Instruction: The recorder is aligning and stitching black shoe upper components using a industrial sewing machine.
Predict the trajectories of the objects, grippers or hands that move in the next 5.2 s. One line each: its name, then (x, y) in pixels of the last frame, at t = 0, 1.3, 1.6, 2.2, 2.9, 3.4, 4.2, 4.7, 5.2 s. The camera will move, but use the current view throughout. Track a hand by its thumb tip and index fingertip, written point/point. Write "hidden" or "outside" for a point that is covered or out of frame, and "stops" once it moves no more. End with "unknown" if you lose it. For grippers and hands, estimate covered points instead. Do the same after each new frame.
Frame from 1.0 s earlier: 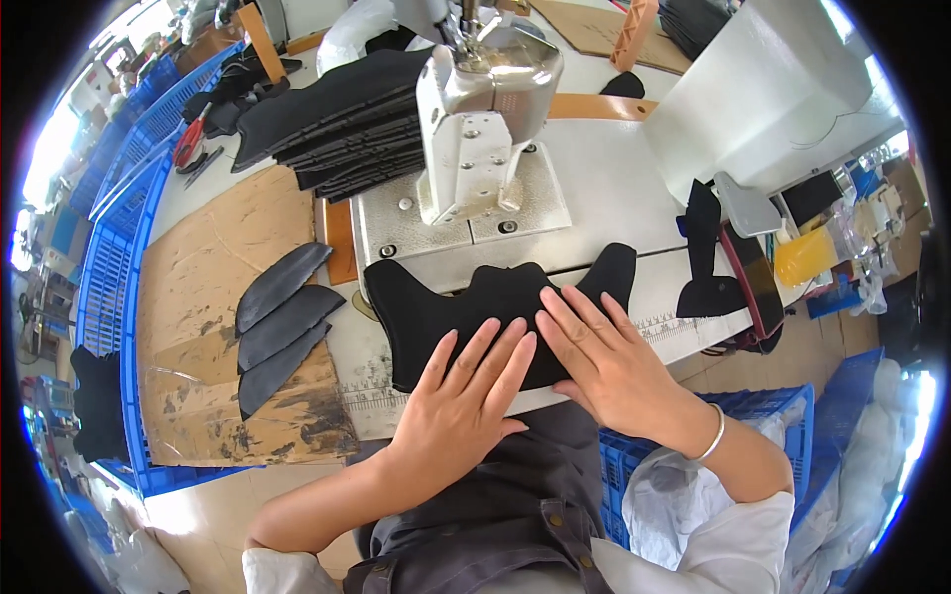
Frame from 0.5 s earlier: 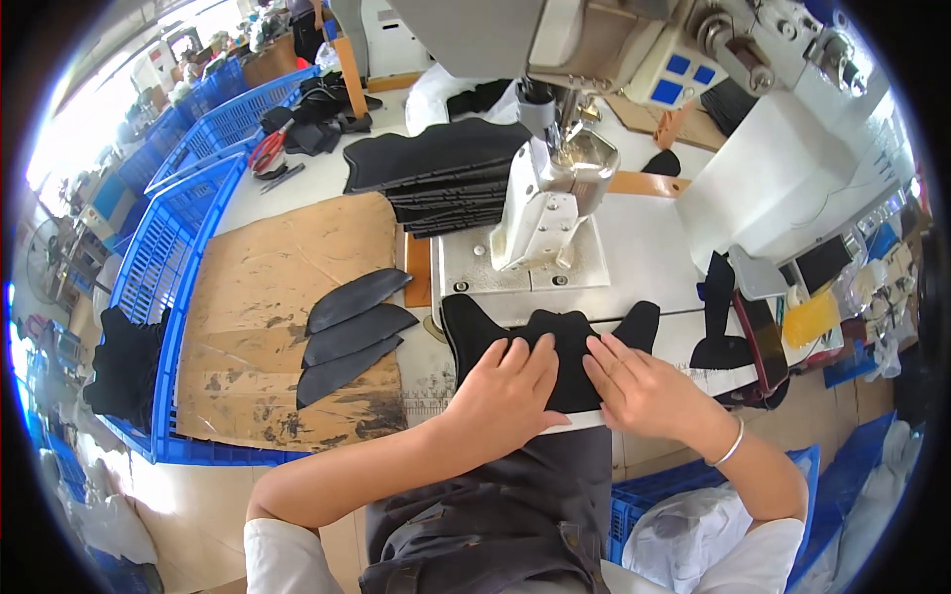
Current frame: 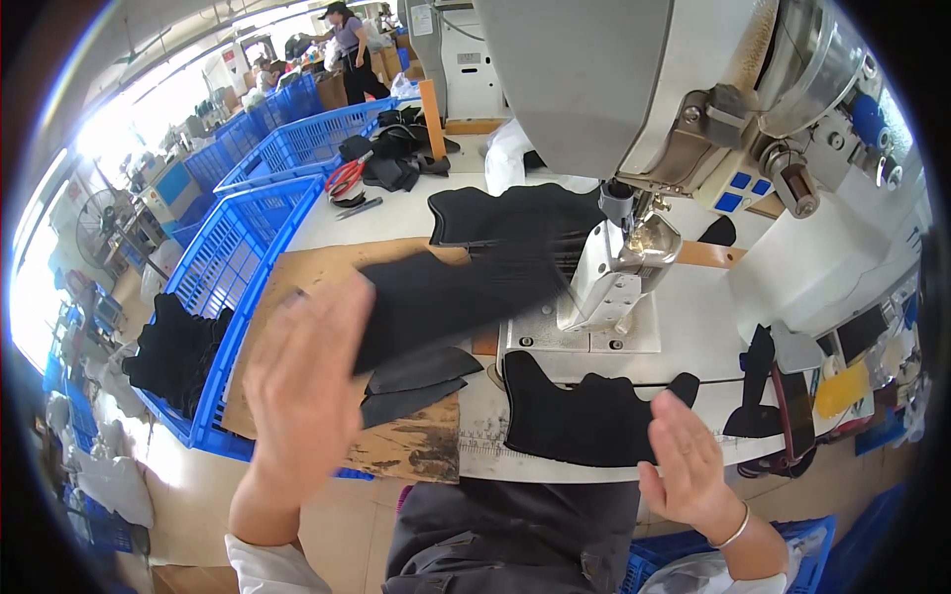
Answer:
black shoe upper panel: (438, 301) (513, 216) stops
black half-oval heel reinforcement: hidden (285, 300) (370, 337) (572, 428) (599, 443) (596, 444) (584, 443) (590, 437) (591, 445)
left hand: (352, 357)/(370, 287) (274, 285)/(273, 294) (361, 327)/(335, 321) (543, 415)/(547, 396) (581, 445)/(554, 427) (576, 450)/(558, 431) (556, 443)/(533, 429) (571, 494)/(595, 436) (570, 509)/(602, 460)
right hand: (649, 453)/(650, 414) (441, 372)/(428, 356) (447, 357)/(432, 339) (601, 436)/(608, 433) (606, 460)/(622, 433) (605, 459)/(621, 435) (599, 466)/(621, 431) (605, 455)/(632, 425) (642, 447)/(657, 445)

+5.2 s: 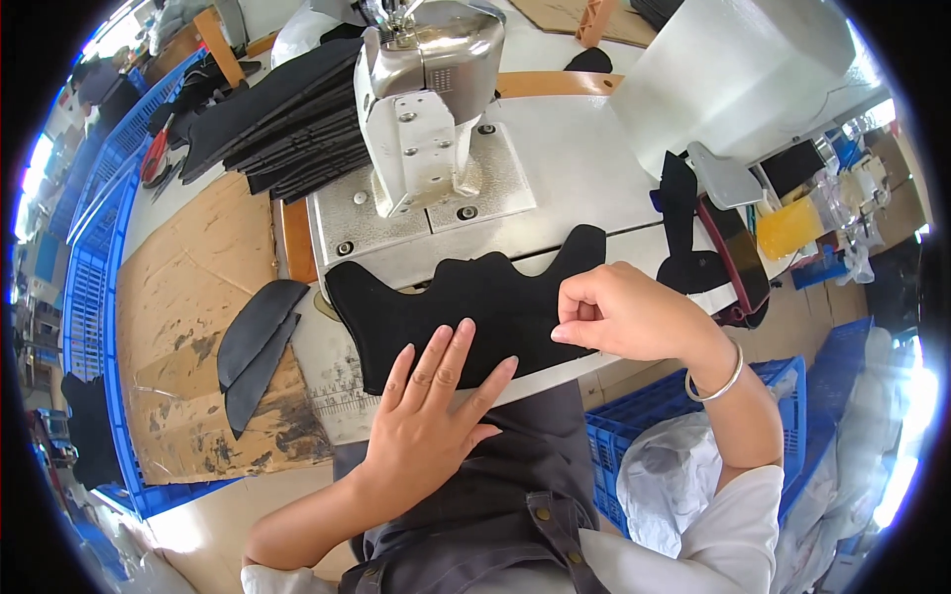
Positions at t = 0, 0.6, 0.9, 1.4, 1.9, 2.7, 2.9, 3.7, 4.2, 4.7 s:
black shoe upper panel: (473, 315) (473, 315) (467, 310) (281, 370) (297, 83) (275, 80) stops
black half-oval heel reinforcement: (487, 350) (488, 346) (489, 343) (316, 409) hidden hidden hidden hidden hidden hidden
black half-oval heel reinforcement: (256, 327) (256, 327) (256, 327) (256, 327) (256, 327) (273, 341) (265, 344) (180, 427) (461, 352) (495, 347)
left hand: (492, 434)/(508, 366) (506, 425)/(505, 359) (526, 397)/(518, 316) (260, 420)/(252, 330) (334, 114)/(324, 50) (304, 294)/(288, 279) (291, 300)/(274, 294) (179, 421)/(160, 405) (443, 372)/(431, 325) (480, 371)/(442, 338)
right hand: (556, 336)/(576, 329) (564, 338)/(572, 313) (564, 352)/(549, 316) (547, 353)/(512, 331) (507, 376)/(478, 327) (362, 357)/(326, 342) (329, 384)/(286, 371) (266, 342)/(229, 317) (496, 365)/(497, 346) (516, 365)/(523, 323)

